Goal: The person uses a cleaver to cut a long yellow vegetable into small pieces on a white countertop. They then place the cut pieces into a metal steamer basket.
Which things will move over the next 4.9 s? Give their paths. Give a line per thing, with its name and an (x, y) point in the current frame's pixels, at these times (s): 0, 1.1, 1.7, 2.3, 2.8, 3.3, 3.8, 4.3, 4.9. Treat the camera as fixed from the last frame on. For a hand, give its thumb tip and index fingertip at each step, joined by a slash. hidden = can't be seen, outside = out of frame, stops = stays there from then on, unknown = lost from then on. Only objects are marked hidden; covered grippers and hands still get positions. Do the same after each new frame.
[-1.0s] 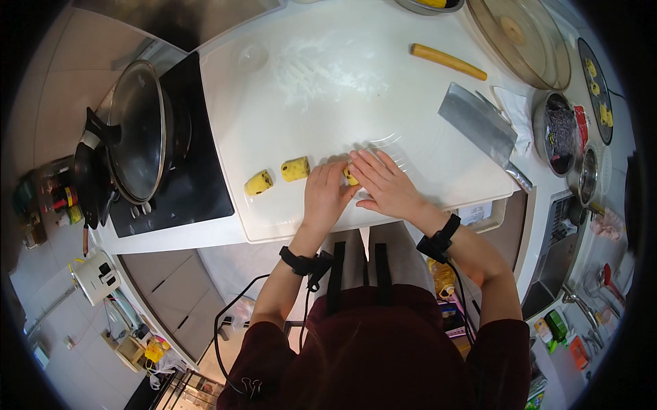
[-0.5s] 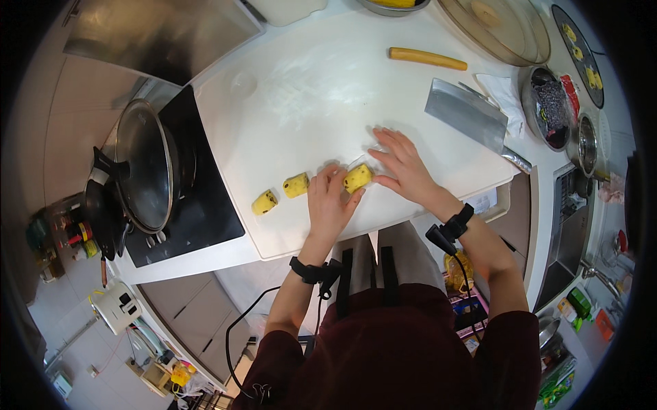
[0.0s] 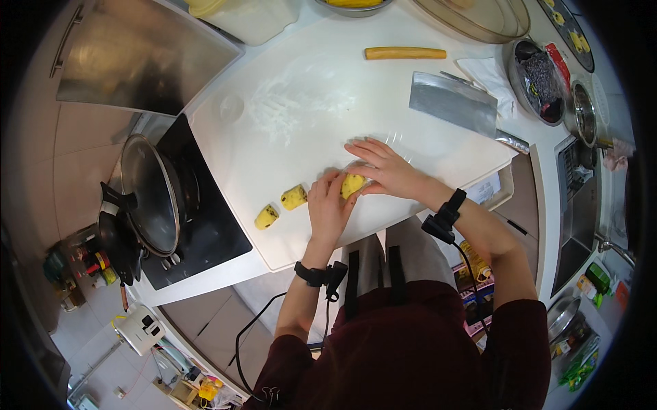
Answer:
yellow dough roll with dark specks on a paper liner: (353, 184) (350, 182) (350, 181) (361, 179) (486, 224) (580, 246) (617, 188) hidden hidden
left hand: (356, 194)/(344, 175) (332, 171)/(330, 166) (336, 167)/(332, 167) (348, 156)/(354, 164) (496, 143)/(496, 176) (592, 192)/(576, 214) (600, 157)/(596, 158) (586, 72)/(585, 80) unknown
right hand: (365, 193)/(352, 172) (368, 191)/(370, 187) (368, 186)/(369, 185) (381, 179)/(382, 177) (498, 225)/(534, 198) (551, 237)/(579, 192) (593, 185)/(608, 151) (594, 105)/(598, 77) unknown

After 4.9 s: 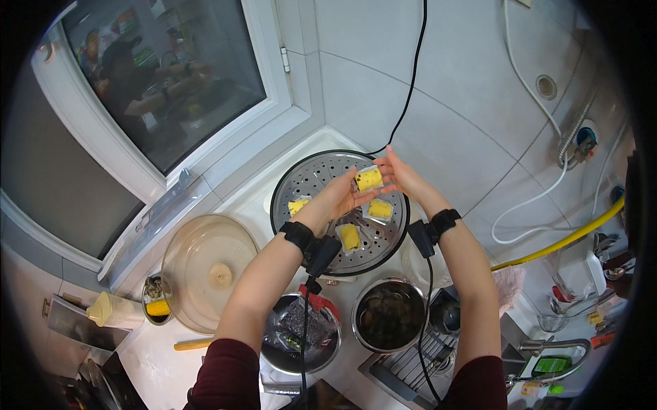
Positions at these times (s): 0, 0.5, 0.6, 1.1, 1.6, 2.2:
left hand: (352, 165)/(370, 178) (353, 163)/(360, 181) (353, 166)/(354, 181) (351, 188)/(349, 192) (335, 183)/(335, 187) (275, 308)/(275, 302)
right hand: (387, 147)/(373, 165) (371, 145)/(369, 167) (369, 146)/(369, 167) (377, 171)/(374, 172) (382, 169)/(379, 170) (402, 232)/(399, 225)

